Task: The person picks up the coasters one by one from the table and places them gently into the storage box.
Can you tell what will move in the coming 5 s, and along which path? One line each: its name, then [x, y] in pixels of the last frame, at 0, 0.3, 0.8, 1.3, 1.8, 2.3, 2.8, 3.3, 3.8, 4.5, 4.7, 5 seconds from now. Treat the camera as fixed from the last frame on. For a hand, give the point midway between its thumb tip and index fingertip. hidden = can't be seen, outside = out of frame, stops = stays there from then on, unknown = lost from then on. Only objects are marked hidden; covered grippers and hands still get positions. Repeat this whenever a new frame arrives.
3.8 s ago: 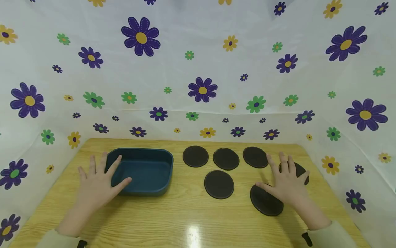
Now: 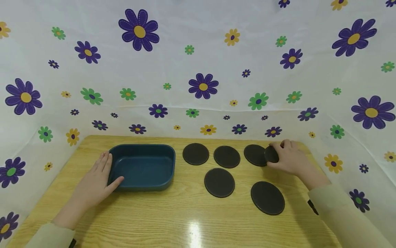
round black coaster: [278, 155] [269, 152] [253, 148] [231, 145] [207, 145] [182, 150] [164, 156] [156, 163] [154, 167] [156, 172] stops
right hand: [268, 153] [260, 149] [244, 145] [224, 143] [199, 144] [176, 149] [159, 155] [150, 162] [147, 166] [153, 159] [158, 155] [168, 150]

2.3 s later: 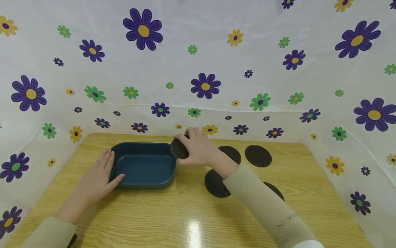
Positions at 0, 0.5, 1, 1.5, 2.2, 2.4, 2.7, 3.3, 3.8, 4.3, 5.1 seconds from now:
round black coaster: [184, 149] [166, 155] [158, 161] [155, 165] [157, 171] stops
right hand: [178, 148] [160, 153] [151, 160] [148, 165] [154, 158] [160, 154] [169, 148] [187, 146] [189, 150] stops

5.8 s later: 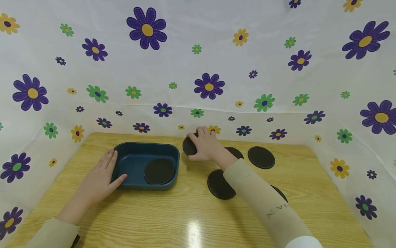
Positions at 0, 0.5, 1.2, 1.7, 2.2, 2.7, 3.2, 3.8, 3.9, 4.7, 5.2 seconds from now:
round black coaster: [196, 146] [184, 145] [167, 154] [158, 164] [156, 167] [158, 171] stops
right hand: [189, 145] [178, 146] [162, 154] [151, 163] [150, 166] [151, 165] [158, 163] [174, 158] [178, 157] [204, 151] [214, 151]

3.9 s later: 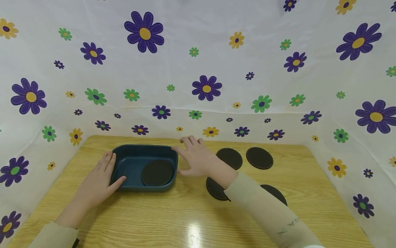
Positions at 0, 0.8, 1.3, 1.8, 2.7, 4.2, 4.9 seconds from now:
round black coaster: [229, 159] [229, 159] [229, 159] [228, 158] [229, 158] [210, 152] [190, 155]
right hand: [176, 158] [202, 152] [213, 152] [218, 154] [219, 155] [201, 151] [181, 155]

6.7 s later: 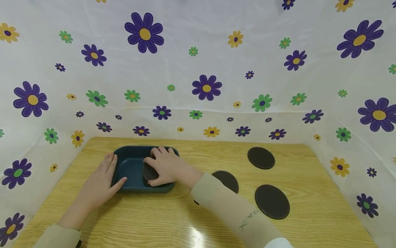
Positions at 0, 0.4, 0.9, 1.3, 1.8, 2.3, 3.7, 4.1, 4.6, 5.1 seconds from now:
right hand: [149, 170] [151, 171] [155, 167] [164, 161] [182, 152] [201, 146] [244, 150] [249, 152] stops

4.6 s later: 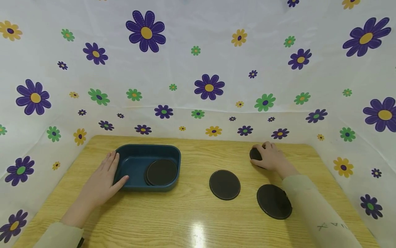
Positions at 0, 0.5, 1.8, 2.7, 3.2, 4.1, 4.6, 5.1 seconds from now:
round black coaster: [263, 157] [262, 156] [238, 150] [197, 152] [174, 158] [163, 168] [161, 171] [161, 171]
right hand: [251, 152] [251, 152] [228, 148] [189, 152] [165, 159] [154, 168] [153, 168] [159, 167]

